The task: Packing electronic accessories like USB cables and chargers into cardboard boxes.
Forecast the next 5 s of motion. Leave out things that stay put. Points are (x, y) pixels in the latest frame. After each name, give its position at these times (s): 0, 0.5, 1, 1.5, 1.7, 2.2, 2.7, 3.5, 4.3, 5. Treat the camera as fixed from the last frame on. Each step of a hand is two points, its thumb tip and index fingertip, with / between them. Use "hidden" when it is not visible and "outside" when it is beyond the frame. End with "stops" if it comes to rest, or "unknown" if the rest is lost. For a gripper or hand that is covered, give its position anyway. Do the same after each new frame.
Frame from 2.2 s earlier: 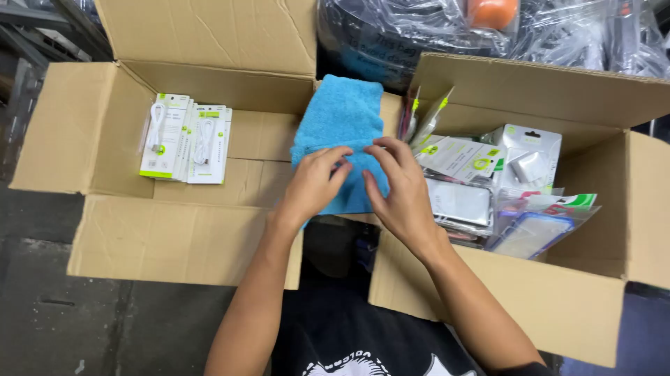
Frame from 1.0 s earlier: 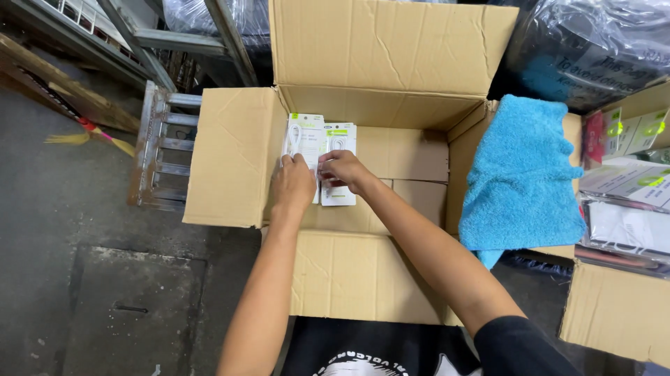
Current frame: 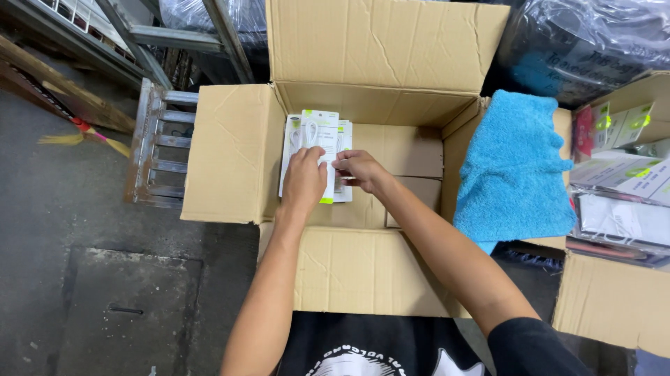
blue microfiber cloth: (515, 170) (515, 170) (515, 170) (566, 190) (592, 188) (648, 193) (592, 197) (658, 206) stops
white and green cable backing card: (318, 155) (373, 156) (476, 173) (521, 185) (535, 191) (579, 198) (585, 196) (590, 203) stops
white cable in clear blister: (309, 138) (360, 145) (457, 160) (500, 172) (513, 176) (555, 184) (563, 182) (585, 192) stops
left hand: (324, 165)/(322, 152) (360, 149)/(350, 139) (456, 165)/(452, 152) (499, 178)/(495, 164) (515, 184)/(510, 170) (553, 191)/(547, 175) (554, 195)/(549, 186) (591, 198)/(583, 186) (596, 200)/(587, 189) (585, 197)/(568, 179)
right hand: (333, 164)/(337, 163) (391, 164)/(390, 165) (526, 180)/(525, 164) (572, 187)/(576, 182) (576, 203)/(582, 200) (601, 207)/(597, 184) (593, 204)/(592, 182) (610, 208)/(607, 195) (605, 206)/(603, 201) (607, 207)/(610, 194)

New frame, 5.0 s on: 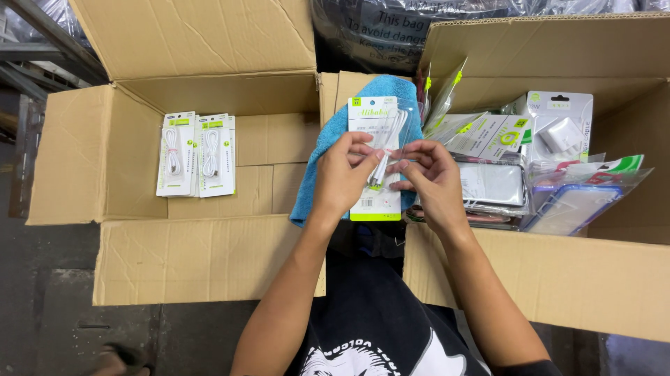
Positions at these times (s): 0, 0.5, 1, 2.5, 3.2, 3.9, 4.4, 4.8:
white and green cable backing card: (375, 159) (375, 159) (375, 159) (375, 159) (375, 159) (380, 160) (410, 159) (398, 166)
white cable in clear blister: (387, 148) (394, 142) (394, 143) (383, 146) (371, 149) (318, 146) (288, 132) (297, 122)
left hand: (381, 155)/(370, 140) (393, 153)/(383, 143) (392, 159)/(384, 144) (388, 164)/(371, 138) (372, 163)/(363, 143) (328, 159)/(316, 143) (295, 144)/(286, 127) (294, 131)/(295, 117)
right hand: (403, 163)/(407, 149) (404, 161)/(412, 148) (402, 162)/(408, 149) (391, 170)/(396, 142) (380, 182)/(388, 148) (355, 200)/(408, 139) (444, 164)/(389, 144) (439, 156)/(379, 153)

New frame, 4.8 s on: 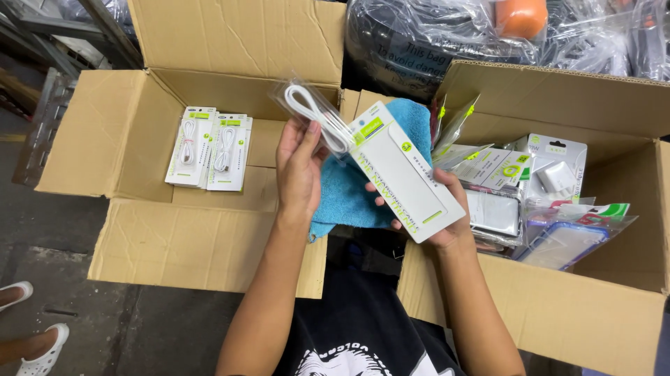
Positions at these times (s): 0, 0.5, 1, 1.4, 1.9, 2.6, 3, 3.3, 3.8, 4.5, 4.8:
white and green cable backing card: (403, 172) (403, 185) (403, 184) (403, 185) (407, 183) (410, 184) (410, 174) (403, 167) (377, 160) (348, 159) (344, 152)
white cable in clear blister: (316, 117) (353, 107) (350, 110) (354, 109) (379, 120) (388, 123) (384, 115) (379, 109) (349, 111) (324, 112) (332, 130)
left hand: (313, 125)/(315, 113) (354, 119)/(352, 101) (351, 122)/(349, 105) (358, 119)/(354, 104) (382, 131)/(379, 111) (391, 134)/(389, 112) (389, 126)/(390, 96) (381, 120)/(385, 91) (357, 122)/(356, 94) (329, 126)/(301, 72) (334, 143)/(316, 92)
right hand: (442, 167)/(387, 158) (450, 174)/(394, 168) (452, 186)/(391, 175) (448, 190)/(389, 178) (447, 189)/(392, 177) (446, 188)/(393, 176) (448, 178)/(392, 169) (441, 172)/(385, 165) (413, 161)/(362, 157) (381, 163)/(339, 155) (374, 153)/(336, 145)

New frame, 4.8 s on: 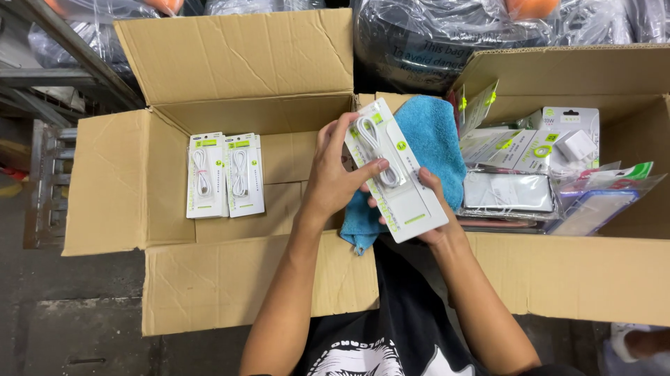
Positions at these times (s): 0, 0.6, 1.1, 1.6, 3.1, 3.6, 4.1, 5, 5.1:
blue microfiber cloth: (424, 151) (424, 151) (424, 151) (424, 151) (424, 151) (424, 151) (443, 170) (399, 185) (393, 184)
white and green cable backing card: (394, 171) (381, 151) (392, 159) (428, 150) (512, 119) (504, 130) (486, 126) stops
white cable in clear blister: (379, 151) (378, 163) (395, 171) (445, 164) (536, 125) hidden hidden hidden hidden
left hand: (384, 165)/(356, 115) (383, 179)/(361, 124) (364, 152)/(366, 153) (418, 140)/(419, 152) (521, 142)/(520, 132) (493, 151)/(490, 147) (415, 150)/(396, 130) (383, 155)/(376, 150) (378, 155)/(372, 149)
right hand: (425, 168)/(377, 163) (408, 153)/(377, 147) (426, 158)/(379, 156) (467, 163)/(462, 145) (558, 136)/(561, 123) (555, 142)/(560, 131) (484, 178)/(481, 168) (408, 147)/(406, 136) (403, 148)/(402, 137)

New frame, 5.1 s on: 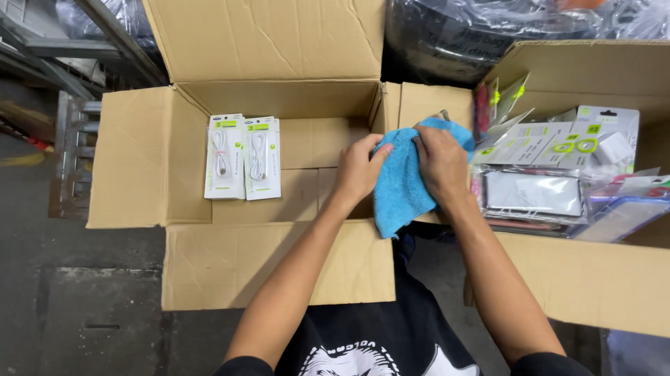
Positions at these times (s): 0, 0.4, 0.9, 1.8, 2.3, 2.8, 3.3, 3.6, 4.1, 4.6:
blue microfiber cloth: (403, 175) (438, 153) stops
white and green cable backing card: (262, 158) (262, 158) (262, 158) (264, 152) (270, 154) (272, 153) (285, 143) (306, 130) (398, 141) (436, 149)
white cable in clear blister: (258, 157) (258, 157) (258, 157) (259, 149) (260, 151) (262, 148) (274, 135) (296, 124) (392, 136) (430, 151)
left hand: (390, 146)/(384, 139) (341, 150)/(337, 133) (248, 156)/(244, 147) (253, 164)/(249, 156) (255, 164)/(251, 158) (252, 161)/(249, 156) (268, 144)/(260, 134) (283, 133)/(284, 122) (383, 154)/(374, 132) (420, 165)/(413, 155)
right hand: (416, 139)/(416, 128) (361, 152)/(360, 119) (267, 155)/(277, 149) (275, 159)/(283, 157) (273, 160)/(281, 159) (274, 156)/(280, 153) (288, 145)/(289, 141) (310, 144)/(309, 127) (398, 159)/(408, 122) (437, 168)/(458, 125)

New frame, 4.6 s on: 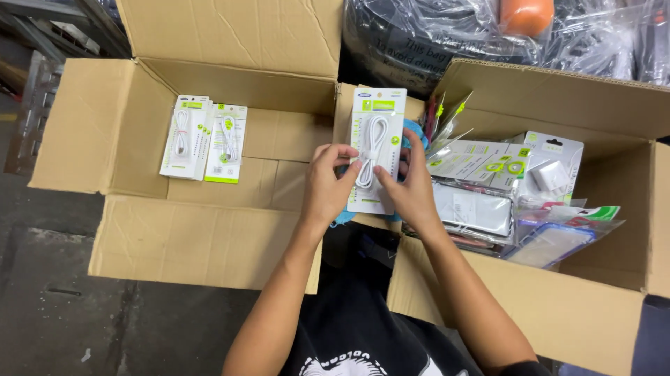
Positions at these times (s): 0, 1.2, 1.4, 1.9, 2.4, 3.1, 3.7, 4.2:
white and green cable backing card: (376, 150) (351, 142) (351, 142) (351, 142) (356, 140) (361, 147) (375, 154) (375, 154)
white cable in clear blister: (372, 151) (358, 141) (360, 144) (378, 150) (382, 152) (384, 157) (387, 159) (365, 153)
left hand: (360, 164)/(354, 154) (342, 155)/(345, 145) (342, 156)/(347, 144) (340, 163)/(335, 150) (337, 150)/(341, 147) (343, 156)/(343, 140) (357, 141)/(351, 124) (364, 162)/(365, 151)
right hand: (375, 169)/(401, 129) (351, 169)/(364, 147) (357, 166)/(373, 146) (384, 161)/(387, 151) (389, 165)/(391, 154) (390, 170)/(393, 157) (393, 172)/(401, 151) (372, 168)/(382, 144)

